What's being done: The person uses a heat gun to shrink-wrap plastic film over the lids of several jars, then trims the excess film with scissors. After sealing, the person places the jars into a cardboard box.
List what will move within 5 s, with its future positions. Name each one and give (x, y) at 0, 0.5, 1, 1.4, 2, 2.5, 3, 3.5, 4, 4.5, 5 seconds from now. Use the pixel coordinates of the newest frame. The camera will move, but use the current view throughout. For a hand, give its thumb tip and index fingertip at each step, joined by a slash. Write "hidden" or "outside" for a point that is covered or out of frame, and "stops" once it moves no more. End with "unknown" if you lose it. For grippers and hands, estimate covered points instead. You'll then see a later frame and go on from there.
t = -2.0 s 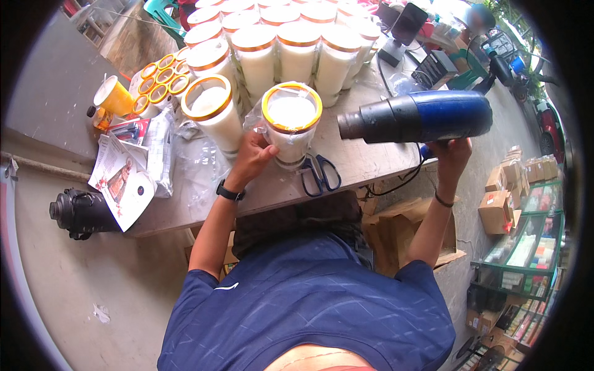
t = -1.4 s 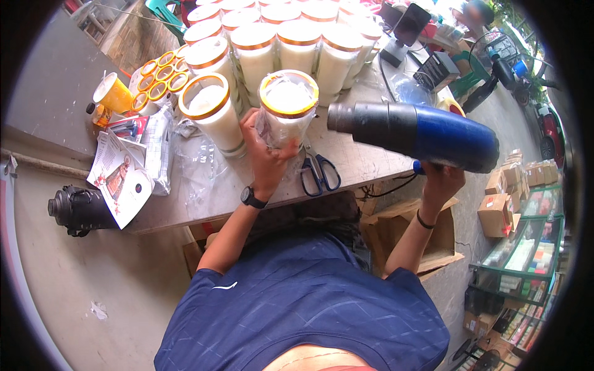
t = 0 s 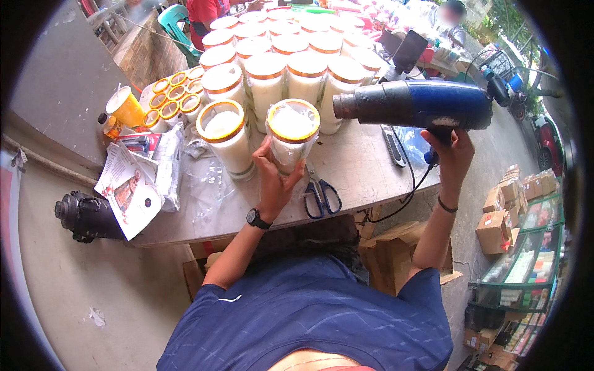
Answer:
white gold-rimmed jar with plastic film: (291, 137) (294, 135) (292, 131) (291, 131) (291, 132) (294, 133) (295, 131) (294, 128) (292, 124) stops
blue and black heat gun: (422, 106) (420, 125) (415, 159) (424, 143) (421, 100) (419, 111) (411, 154) (414, 155) (420, 150) (420, 142) (420, 142)
left hand: (303, 164)/(271, 140) (305, 161)/(270, 139) (302, 160)/(275, 145) (303, 162)/(278, 154) (298, 167)/(267, 146) (298, 169)/(268, 143) (305, 163)/(263, 131) (307, 158)/(260, 123) (305, 157)/(263, 118) (307, 153)/(268, 117) (306, 151)/(274, 119)
right hand: (424, 134)/(438, 119) (423, 150)/(441, 132) (411, 177)/(433, 165) (422, 166)/(444, 156) (425, 130)/(440, 115) (423, 142)/(439, 125) (410, 176)/(429, 163) (412, 178)/(432, 164) (415, 175)/(437, 164) (415, 168)/(436, 157) (416, 168)/(437, 157)

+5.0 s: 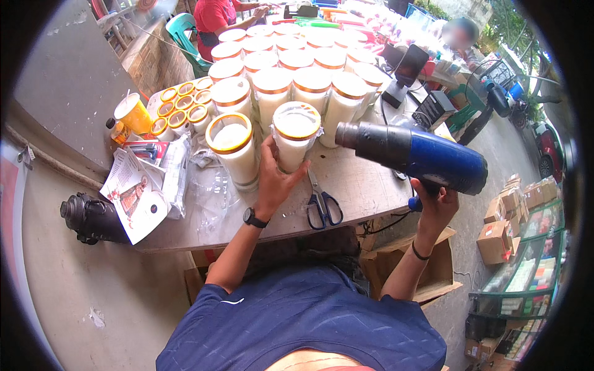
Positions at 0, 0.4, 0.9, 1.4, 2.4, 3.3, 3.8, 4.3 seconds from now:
blue and black heat gun: (420, 156) (420, 152) (421, 158) (416, 164) (423, 170) (422, 122) (426, 122) (426, 133)
left hand: (309, 164)/(278, 133) (307, 166)/(282, 134) (308, 162)/(282, 134) (306, 165)/(280, 136) (317, 163)/(275, 131) (313, 165)/(269, 126) stops
right hand: (415, 181)/(436, 170) (418, 179)/(437, 168) (419, 183)/(440, 171) (409, 190)/(435, 177) (421, 195)/(445, 182) (428, 152)/(444, 137) (432, 154)/(449, 137) (431, 161)/(451, 147)

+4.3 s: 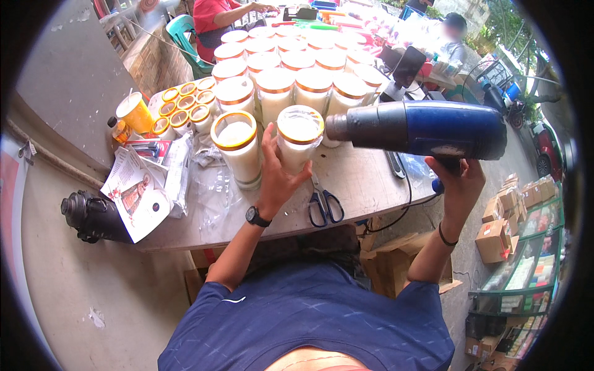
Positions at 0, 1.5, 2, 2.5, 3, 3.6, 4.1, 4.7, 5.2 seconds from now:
blue and black heat gun: (425, 130) (428, 158) (427, 160) (426, 158) (429, 156) (428, 161) (424, 158) (426, 155) (437, 121)
left hand: (313, 164)/(273, 123) (314, 162)/(269, 124) (318, 162)/(271, 124) (314, 161)/(271, 124) (312, 161)/(269, 125) (313, 161)/(268, 125) (315, 158)/(267, 124) (316, 164)/(283, 131) (314, 162)/(283, 133)
right hand: (431, 157)/(449, 144) (432, 187)/(458, 174) (428, 188)/(456, 174) (429, 184)/(455, 168) (432, 183)/(458, 168) (428, 192)/(454, 180) (425, 187)/(452, 175) (431, 182)/(454, 166) (444, 154)/(463, 139)

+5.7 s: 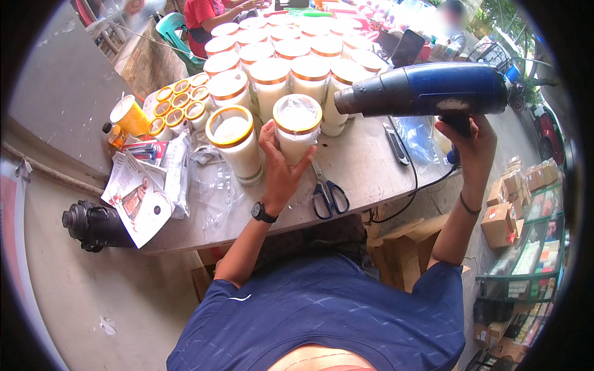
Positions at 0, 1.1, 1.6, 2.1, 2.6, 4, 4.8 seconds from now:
blue and black heat gun: (432, 91) (429, 86) (429, 85) (433, 75) (432, 79) (436, 62) (442, 82)
left hand: (314, 151)/(268, 121) (321, 147)/(270, 116) (314, 146)/(271, 117) (316, 151)/(275, 121) (317, 152)/(278, 123) (325, 151)/(276, 113) (323, 145)/(281, 115)
right hand: (440, 126)/(453, 109) (436, 121)/(450, 104) (437, 120)/(451, 104) (442, 110)/(456, 96) (443, 112)/(456, 93) (454, 99)/(471, 80) (453, 118)/(470, 99)

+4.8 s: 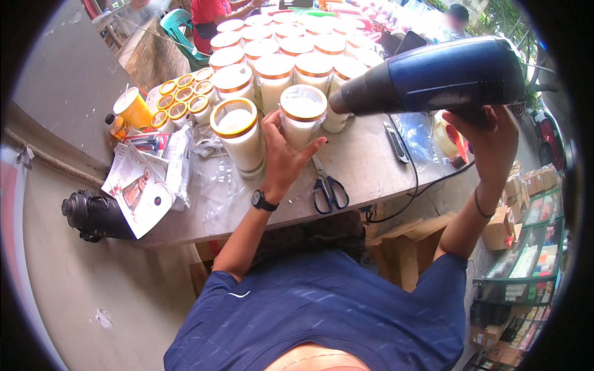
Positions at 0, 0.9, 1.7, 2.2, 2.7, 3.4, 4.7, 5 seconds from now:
blue and black heat gun: (439, 78) (442, 104) (428, 140) (436, 131) (442, 113) (434, 96) (435, 92) (436, 117)
right hand: (449, 112)/(465, 95) (448, 141)/(470, 124) (429, 170)/(455, 158) (435, 163)/(459, 153) (442, 148)/(463, 140) (440, 128)/(457, 118) (445, 126)/(463, 115) (435, 144)/(455, 140)

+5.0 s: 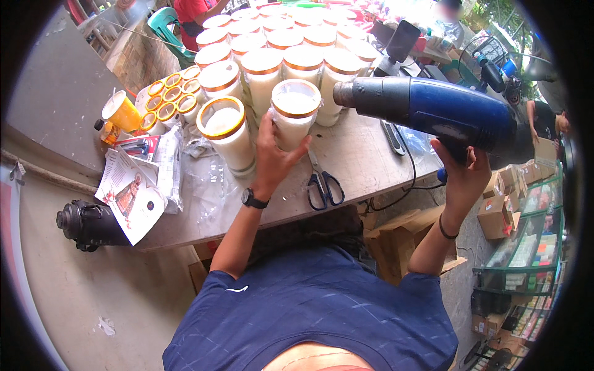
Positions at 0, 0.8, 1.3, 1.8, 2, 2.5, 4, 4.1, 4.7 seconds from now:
white gold-rimmed jar with plastic film: (294, 115) (295, 115) (294, 113) (296, 113) (295, 114) (293, 116) (287, 123) stops
blue and black heat gun: (436, 111) (426, 136) (428, 135) (420, 137) (422, 129) (403, 140) (381, 140) (379, 140) (373, 141)
left hand: (308, 139)/(285, 111) (309, 137)/(260, 100) (313, 140)/(270, 104) (308, 139)/(282, 117) (311, 141)/(280, 112) (307, 146)/(283, 120) (305, 151)/(269, 115) (304, 152)/(270, 116) (309, 155)/(279, 119)
right hand: (436, 140)/(456, 136) (422, 164)/(446, 153) (424, 166)/(453, 155) (424, 163)/(447, 150) (419, 160)/(443, 149) (396, 165)/(413, 157) (381, 160)/(389, 160) (380, 161)/(387, 161) (327, 190)/(338, 172)

